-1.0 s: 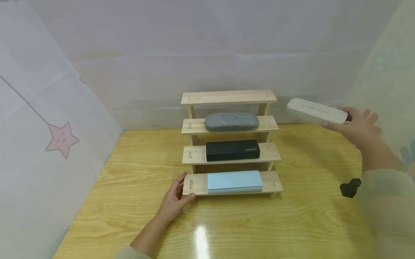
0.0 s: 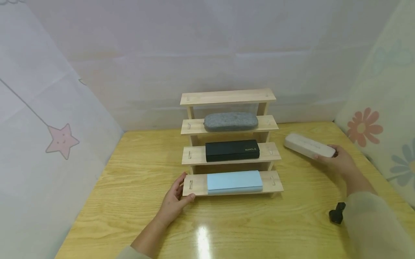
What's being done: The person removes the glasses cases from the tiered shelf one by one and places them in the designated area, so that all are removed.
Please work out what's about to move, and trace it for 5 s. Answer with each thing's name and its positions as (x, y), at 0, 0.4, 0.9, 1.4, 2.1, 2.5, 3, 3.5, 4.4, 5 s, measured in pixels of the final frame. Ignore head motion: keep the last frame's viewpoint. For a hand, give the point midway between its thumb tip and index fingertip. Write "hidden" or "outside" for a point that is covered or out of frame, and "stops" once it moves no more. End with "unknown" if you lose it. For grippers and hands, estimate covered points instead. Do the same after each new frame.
right hand: (317, 150) (314, 152) (315, 153) (322, 151) (316, 146) (320, 141) (306, 121) (287, 111) (256, 114) (240, 118)

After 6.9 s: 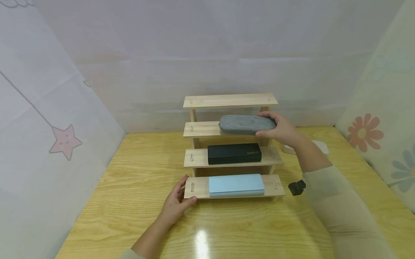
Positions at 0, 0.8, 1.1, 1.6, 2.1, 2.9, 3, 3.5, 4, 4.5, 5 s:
gray felt glasses case: (248, 124) (276, 121) (288, 122) (310, 124) (328, 128) (325, 147) (323, 150) (313, 156) (311, 160) (309, 162) (309, 163)
right hand: (251, 124) (280, 122) (291, 123) (312, 123) (332, 126) (329, 147) (326, 150) (318, 157) (314, 160) (312, 163) (312, 164)

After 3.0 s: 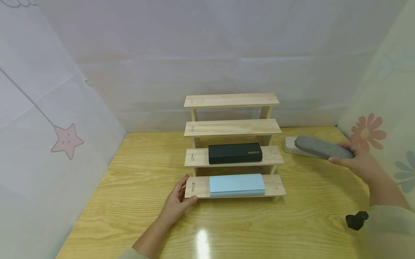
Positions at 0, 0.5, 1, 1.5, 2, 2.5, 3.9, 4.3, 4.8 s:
gray felt glasses case: (324, 150) (315, 156) (312, 160) (310, 162) (310, 164) (310, 161) (308, 155) stops
right hand: (328, 150) (319, 157) (316, 160) (314, 163) (314, 164) (318, 162) (323, 152) (318, 140) (302, 135)

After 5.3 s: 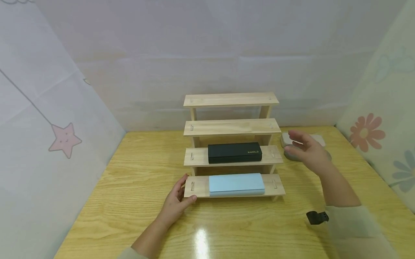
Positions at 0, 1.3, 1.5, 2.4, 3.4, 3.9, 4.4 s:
right hand: (283, 139) (254, 149) (252, 149) (248, 152) (248, 153) (249, 152) (255, 150)

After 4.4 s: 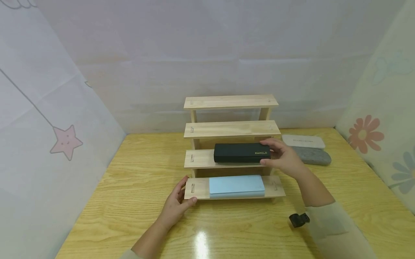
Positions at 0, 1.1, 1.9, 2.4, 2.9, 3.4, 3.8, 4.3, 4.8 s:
black glasses case: (243, 153) (272, 148) (295, 148) (309, 149) (316, 153) (315, 162) (314, 166) (312, 169) (311, 170)
right hand: (254, 152) (285, 149) (310, 151) (325, 152) (332, 157) (329, 165) (326, 166) stops

